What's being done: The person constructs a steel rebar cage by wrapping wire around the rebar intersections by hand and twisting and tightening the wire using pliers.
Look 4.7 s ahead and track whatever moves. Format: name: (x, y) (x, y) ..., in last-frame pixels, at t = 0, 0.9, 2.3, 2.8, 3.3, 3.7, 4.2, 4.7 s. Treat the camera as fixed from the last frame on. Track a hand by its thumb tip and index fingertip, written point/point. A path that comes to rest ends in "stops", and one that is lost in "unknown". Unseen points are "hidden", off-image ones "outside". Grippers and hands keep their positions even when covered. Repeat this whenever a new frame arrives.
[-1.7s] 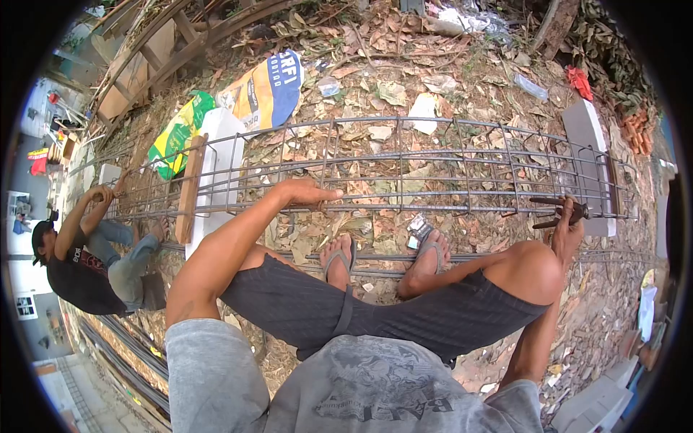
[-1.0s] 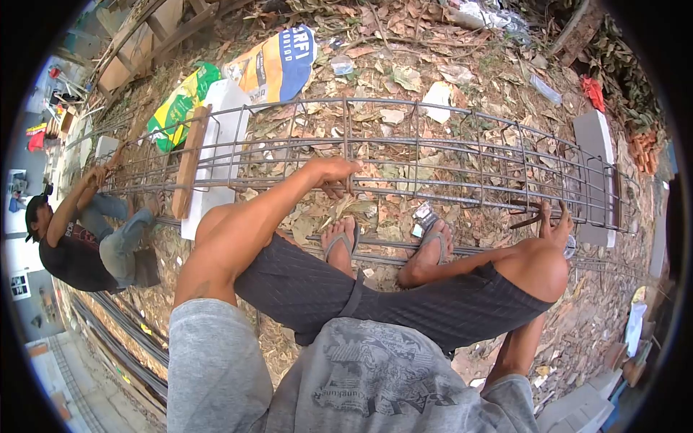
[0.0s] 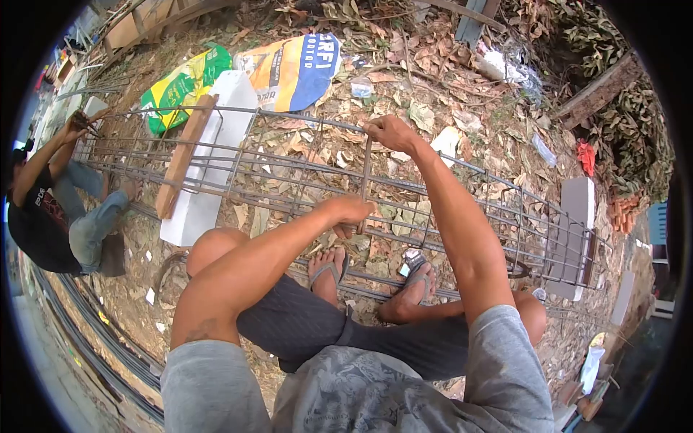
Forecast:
coil of dark tie wire: (168, 278) (168, 278) (168, 278) (192, 315) (199, 322) (206, 324) (208, 315) (208, 303)
thin strand of tie wire: hidden hidden hidden hidden hidden hidden (216, 328) (208, 241)
left hand: (373, 207)/(358, 216) (374, 203)/(362, 212) (200, 290)/(199, 287) (223, 299)/(221, 304) (221, 338)/(235, 335) (236, 344)/(249, 349) (238, 344)/(252, 347) (235, 338)/(246, 336)
right hand: (366, 129)/(369, 134) (379, 130)/(386, 141) (583, 207)/(576, 191) (559, 185)/(553, 166) (179, 290)/(178, 279) (214, 308)/(224, 304) (205, 312)/(210, 316) (187, 181)/(193, 196)

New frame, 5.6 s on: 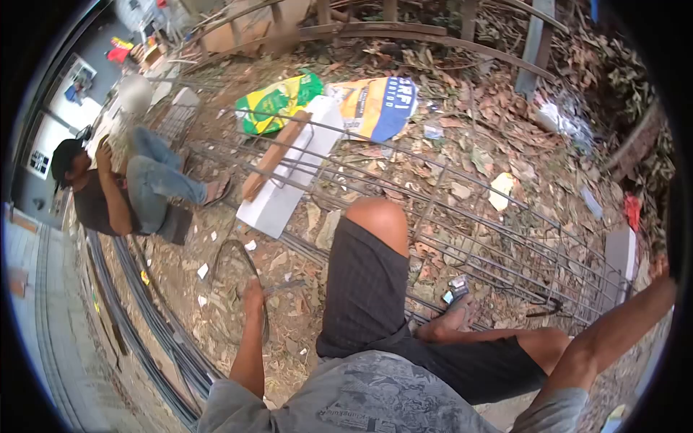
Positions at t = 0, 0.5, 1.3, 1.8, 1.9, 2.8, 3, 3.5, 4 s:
coil of dark tie wire: (301, 302) (344, 335) stops
thin strand of tie wire: (522, 229) (589, 245) (517, 210) (519, 246) (523, 262) (500, 247) (493, 234) (503, 253) (507, 256)

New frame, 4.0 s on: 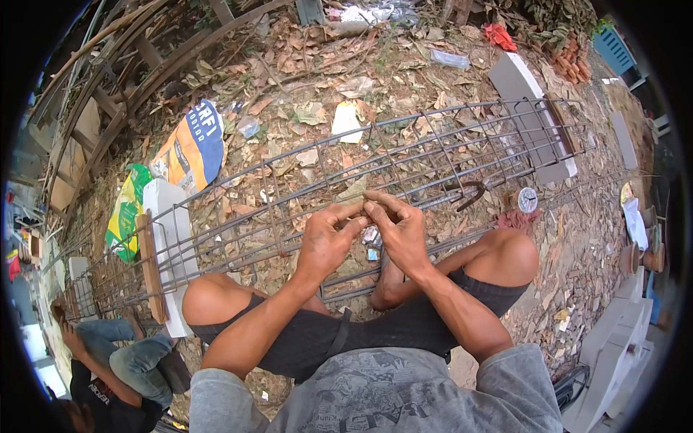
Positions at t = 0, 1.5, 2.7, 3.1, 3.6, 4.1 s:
thin strand of tie wire: (365, 208) (248, 221) hidden (210, 174) (215, 91) (270, 102)
left hand: (363, 222)/(363, 202) (156, 175)/(159, 176) (101, 180)/(99, 179) (180, 143)/(187, 136) (201, 92)/(220, 94) (250, 144)/(250, 139)
right hand: (370, 208)/(369, 191) (325, 267)/(316, 255) (333, 293)/(330, 296) (316, 261)/(315, 203) (246, 122)/(223, 98) (302, 23)/(296, 20)

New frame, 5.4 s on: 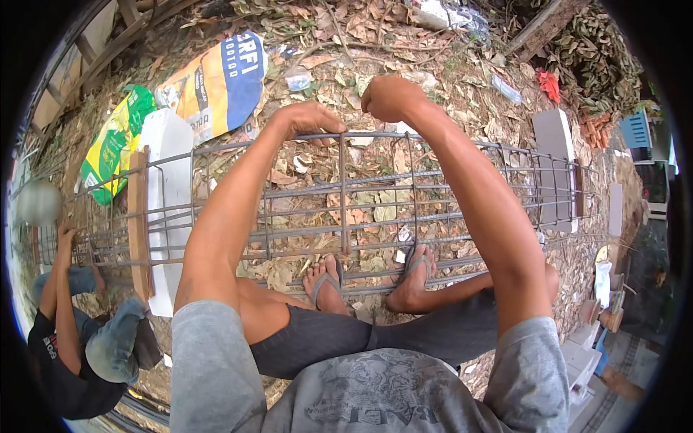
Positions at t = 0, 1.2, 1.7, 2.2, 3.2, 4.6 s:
thin strand of tie wire: (355, 121) (350, 134) (352, 136) (347, 134) (339, 124) (338, 145)
left hand: (345, 130)/(343, 131) (351, 133)/(351, 138) (352, 131)/(351, 134) (347, 128)/(345, 139) (342, 129)/(341, 142) (337, 145)/(342, 132)
right hand: (375, 106)/(374, 103) (352, 128)/(357, 124) (348, 153)/(351, 134) (346, 128)/(354, 129) (339, 111)/(344, 110) (313, 176)/(315, 171)

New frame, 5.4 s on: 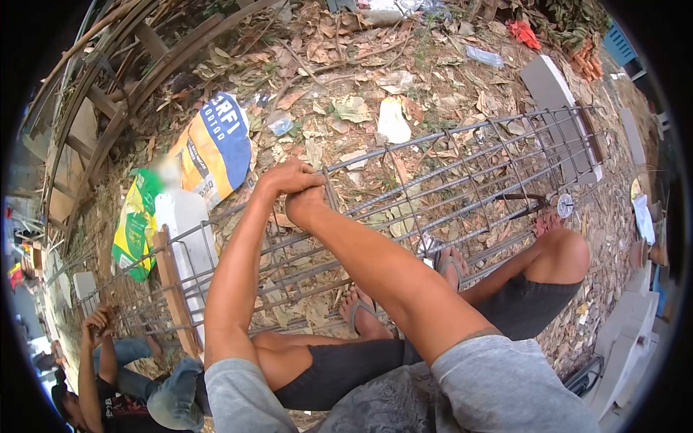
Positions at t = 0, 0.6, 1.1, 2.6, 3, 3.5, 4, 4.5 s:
metal pincer pliers: (525, 204) (525, 204) (525, 204) (525, 204) (525, 204) (525, 204) (532, 204) (547, 198)
thin strand of tie wire: (325, 179) (327, 167) (318, 139) (342, 158) (343, 159) (318, 167) (306, 169) (324, 171)
left hand: (321, 181)/(313, 183) (320, 169)/(325, 167) (312, 139)/(312, 147) (325, 167)/(325, 161) (331, 165)/(330, 155) (312, 164)/(311, 163) (312, 167)/(295, 166) (354, 308)/(341, 295)
right hand: (295, 206)/(297, 196) (340, 168)/(337, 163) (311, 122)/(319, 132) (334, 163)/(335, 161) (339, 183)/(327, 156) (603, 208)/(603, 195) (541, 212)/(545, 201) (551, 196)/(548, 192)

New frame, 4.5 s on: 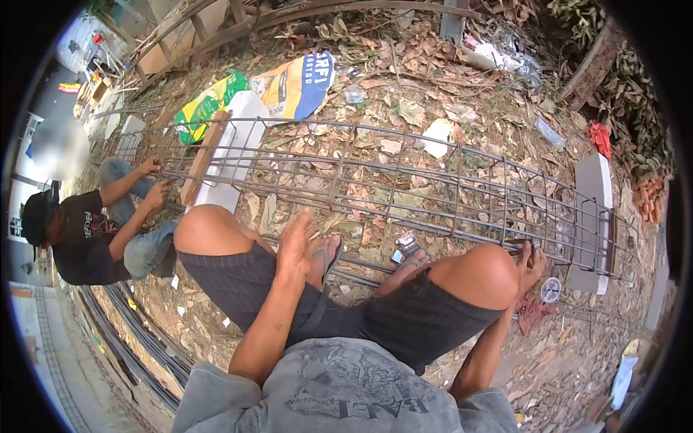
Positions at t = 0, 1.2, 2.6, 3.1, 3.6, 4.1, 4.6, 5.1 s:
metal pincer pliers: (527, 250) (404, 99) (373, 106) (368, 104) (366, 106) (367, 107) (378, 107) (369, 105)
rectangular rebar stirrup: (341, 170) (348, 165) (350, 158) stops
left hand: (310, 206)/(311, 206) (345, 203)/(343, 210) (345, 197)/(339, 198) stops
right hand: (530, 246)/(532, 247) (421, 102)/(413, 97) (386, 92)/(387, 96) (381, 93)/(369, 86) (373, 97)/(381, 89) (381, 96)/(381, 88) (390, 96)/(399, 87) (388, 84)/(372, 81)

